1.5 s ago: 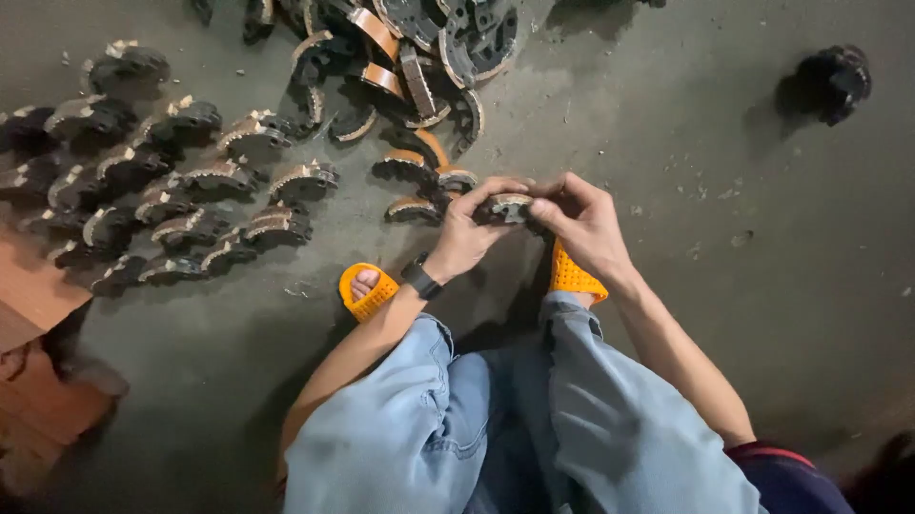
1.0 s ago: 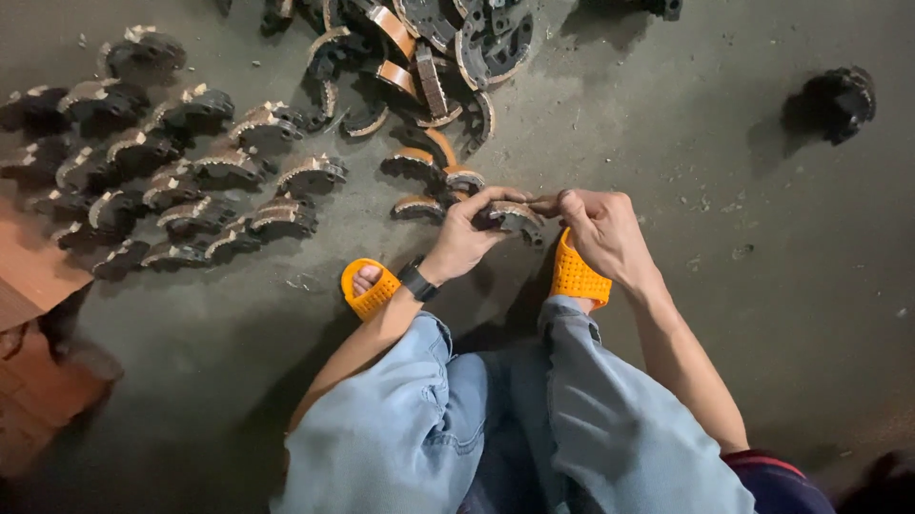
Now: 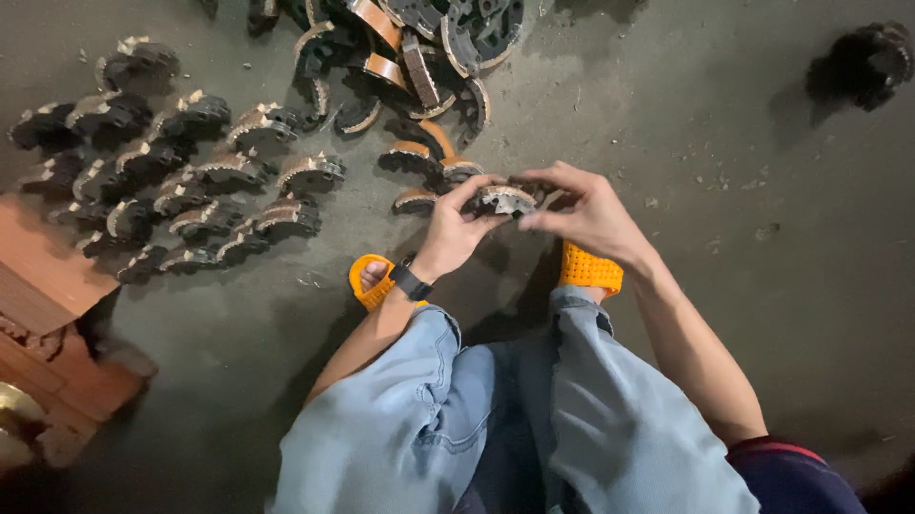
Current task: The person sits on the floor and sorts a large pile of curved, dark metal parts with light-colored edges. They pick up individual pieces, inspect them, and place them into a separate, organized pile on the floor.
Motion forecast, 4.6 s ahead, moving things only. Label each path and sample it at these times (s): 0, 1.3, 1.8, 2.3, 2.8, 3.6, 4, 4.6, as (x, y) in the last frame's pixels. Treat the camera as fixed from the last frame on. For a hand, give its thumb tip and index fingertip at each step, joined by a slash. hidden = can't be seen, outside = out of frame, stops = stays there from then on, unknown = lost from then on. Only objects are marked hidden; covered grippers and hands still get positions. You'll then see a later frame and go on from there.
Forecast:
curved metal brake shoe: (505, 200) (607, 123) (616, 129) stops
curved metal brake shoe: (502, 206) (505, 204) (530, 191) (648, 80) stops
curved metal brake shoe: (500, 210) (500, 210) (523, 198) (526, 189) (535, 211) (672, 56) stops
curved metal brake shoe: hidden hidden outside outside outside outside outside (507, 175)
curved metal brake shoe: hidden hidden outside outside outside outside outside (498, 185)
curved metal brake shoe: hidden hidden outside outside outside outside outside (503, 180)
left hand: (514, 217)/(507, 181) (517, 214)/(506, 181) (540, 210)/(535, 172) (538, 203)/(543, 150) (546, 221)/(553, 180) (537, 225)/(542, 184) (536, 219)/(547, 199) (443, 142)/(505, 135)
right hand: (520, 224)/(519, 179) (614, 138)/(631, 113) (543, 215)/(552, 178) (660, 103)/(680, 83) (549, 231)/(556, 204) (739, 55)/(754, 31) (647, 6)/outside (510, 198)/(509, 166)

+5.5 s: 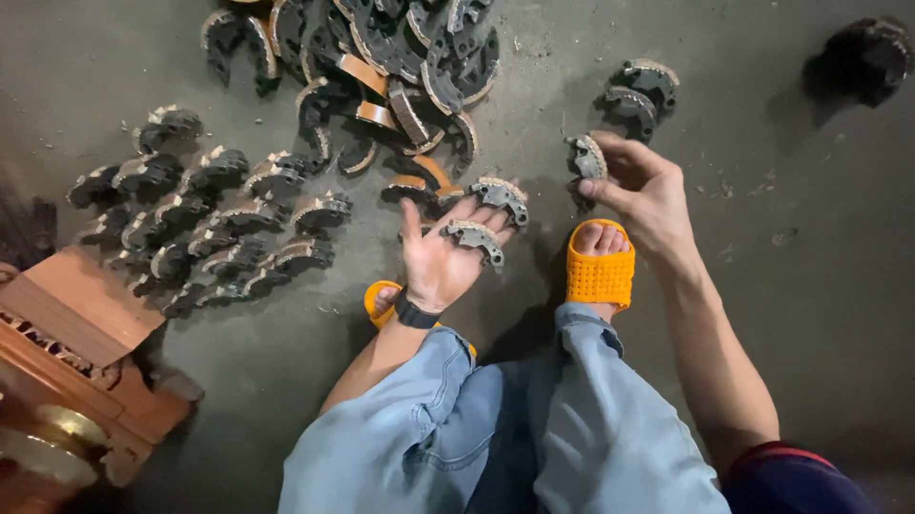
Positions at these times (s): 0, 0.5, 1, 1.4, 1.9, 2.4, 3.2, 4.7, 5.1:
curved metal brake shoe: (588, 158) (563, 182) (550, 184) (553, 179) (562, 229) (527, 262) (675, 187) (603, 234) (569, 239)
curved metal brake shoe: (473, 240) (486, 249) (488, 248) (487, 246) (488, 241) (492, 249) (607, 149) stops
curved metal brake shoe: (500, 197) (520, 211) (526, 210) (525, 208) (521, 203) (524, 203) (521, 198) (528, 214) (537, 224)
left hand: (403, 191)/(482, 191) (429, 195)/(502, 203) (431, 196)/(508, 203) (433, 192)/(510, 201) (438, 185)/(508, 194) (455, 186)/(514, 190) (447, 183)/(500, 195) (453, 208)/(502, 214) (491, 214)/(527, 217)
right hand: (570, 190)/(587, 136) (575, 209)/(570, 160) (572, 198)/(558, 163) (575, 194)/(560, 160) (533, 243)/(548, 219) (504, 267)/(510, 238) (663, 201)/(695, 152) (561, 242)/(580, 212) (540, 247)/(548, 216)

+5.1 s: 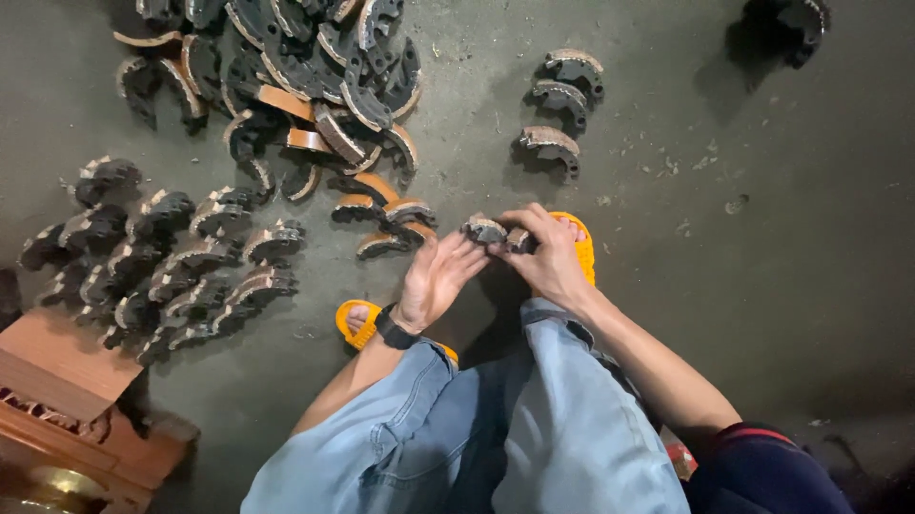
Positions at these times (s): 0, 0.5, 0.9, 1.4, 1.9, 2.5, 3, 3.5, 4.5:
curved metal brake shoe: (520, 240) (475, 303) (463, 315) hidden hidden (542, 278) (491, 267) (467, 277) (559, 104)
curved metal brake shoe: (485, 230) (448, 308) (448, 327) (438, 340) (487, 367) (491, 300) (477, 255) (480, 267) (479, 291)
left hand: (435, 227)/(473, 224) (394, 224)/(417, 212) (145, 371)/(176, 349) (413, 309)/(449, 325) (521, 327)/(524, 346) (503, 277)/(521, 293) (495, 261)/(495, 267) (465, 241)/(481, 291) (485, 261)/(493, 307)
right hand: (494, 251)/(496, 220) (469, 317)/(464, 299) (474, 335)/(460, 315) (473, 335)/(449, 316) (495, 372)/(482, 356) (547, 292)/(534, 264) (519, 292)/(508, 273) (537, 253)/(528, 250) (584, 126)/(596, 114)

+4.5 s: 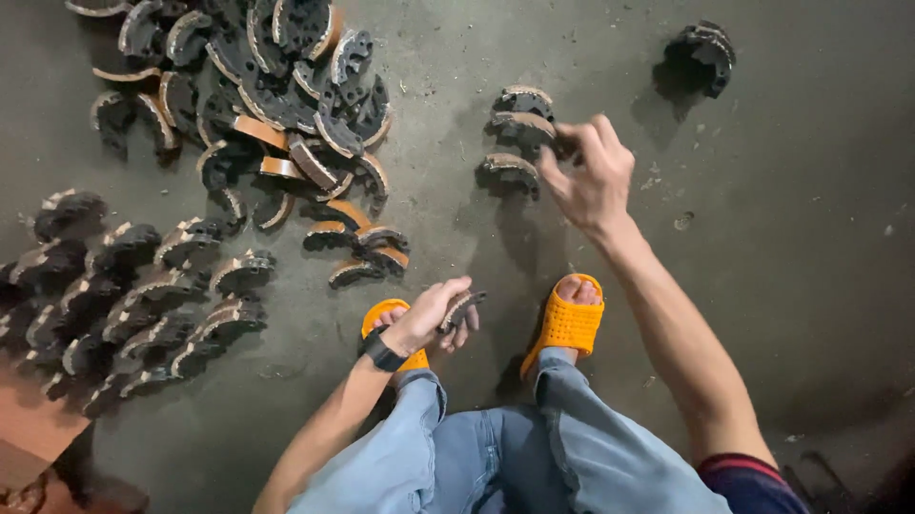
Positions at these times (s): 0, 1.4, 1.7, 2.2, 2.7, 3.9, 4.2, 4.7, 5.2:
curved metal brake shoe: (509, 174) (510, 172) (493, 210) (461, 282) (439, 275) (439, 283) (433, 284) (443, 296) (497, 301)
curved metal brake shoe: (525, 126) (538, 98) stops
curved metal brake shoe: (510, 167) (512, 164) (497, 203) (469, 279) (454, 270) (452, 278) (446, 279) (455, 296) (496, 293)
curved metal brake shoe: (460, 308) (428, 298) (428, 291) (441, 283) (421, 284) (424, 289) (418, 291) (430, 298) (496, 309)
left hand: (465, 279)/(475, 325) (409, 268)/(459, 308) (415, 261)/(459, 288) (435, 271)/(462, 279) (461, 294)/(443, 299) (453, 305)/(441, 309) (450, 305)/(439, 306) (465, 319)/(453, 315) (515, 327)/(495, 283)
right hand: (548, 145)/(558, 133) (507, 195)/(502, 154) (491, 202)/(484, 199) (458, 323)/(443, 313) (464, 289)/(459, 263) (461, 299)/(459, 277) (455, 304)/(454, 279) (492, 303)/(478, 279) (509, 325)/(504, 278)

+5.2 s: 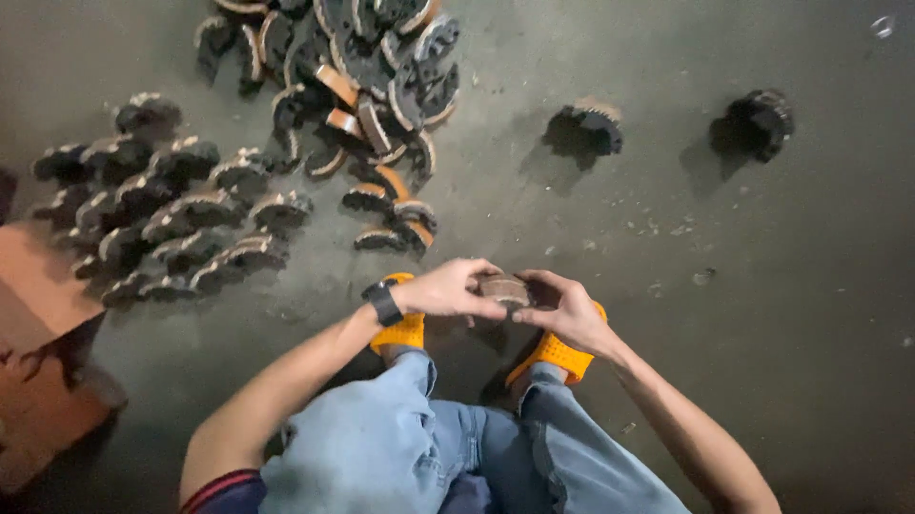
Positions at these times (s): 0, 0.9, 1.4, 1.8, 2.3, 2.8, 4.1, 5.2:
curved metal brake shoe: (502, 296) (633, 213) (632, 212) (643, 221) stops
curved metal brake shoe: (590, 127) (590, 127) (590, 127) (590, 127) (583, 123) hidden (453, 252) (476, 319)
curved metal brake shoe: (588, 133) (588, 133) (588, 133) (588, 133) (577, 128) hidden (437, 255) (467, 324)
curved metal brake shoe: (595, 119) (595, 119) (595, 119) (595, 119) (589, 118) hidden (466, 250) (481, 312)
curved metal brake shoe: (503, 288) (638, 207) (635, 206) (652, 215) stops
curved metal brake shoe: (499, 303) (629, 217) (626, 218) (637, 227) stops
left hand: (513, 320)/(504, 280) (476, 288)/(480, 275) (490, 303)/(493, 295) (490, 301)/(494, 293) (487, 299)/(493, 290) (483, 285)/(489, 278) (468, 278)/(456, 280) (460, 319)/(466, 323)
right hand: (507, 322)/(514, 278) (651, 225)/(642, 211) (633, 241)/(658, 190) (580, 148)/(605, 90) (592, 135)/(596, 109) (579, 128)/(580, 111) (474, 277)/(477, 256) (476, 342)/(474, 299)

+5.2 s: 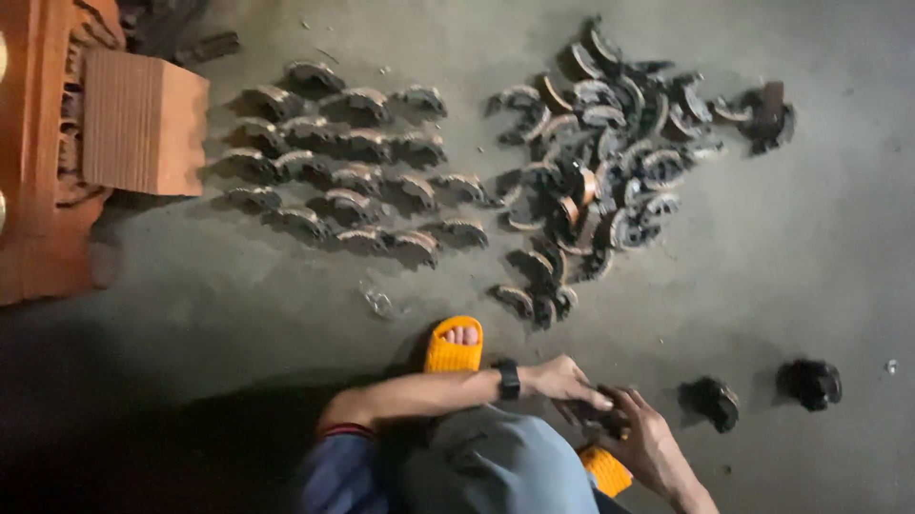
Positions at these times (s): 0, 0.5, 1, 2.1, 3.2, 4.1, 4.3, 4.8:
curved metal brake shoe: (600, 410) (541, 282) (489, 254) (474, 146) (458, 155) stops
curved metal brake shoe: (589, 410) (531, 285) (485, 265) (471, 150) (457, 158) stops
curved metal brake shoe: (612, 407) (553, 278) (492, 245) (478, 142) (460, 151) stops
stack of dark brake shoes: (811, 384) (811, 384) (811, 384) (811, 384) (811, 384) (804, 313) (704, 183) (364, 39)
left hand: (611, 405)/(594, 409) (492, 235)/(540, 273) (452, 182)/(452, 231) (429, 297)/(452, 300) (478, 313)/(491, 324) (487, 309)/(497, 317) (465, 312)/(476, 317) (404, 351)/(417, 334)
right hand: (590, 429)/(599, 392) (534, 290)/(529, 251) (486, 258)/(481, 221) (480, 148)/(474, 133) (846, 273)/(881, 264) (793, 308)/(802, 308) (684, 187)/(699, 166) (368, 33)/(368, 30)

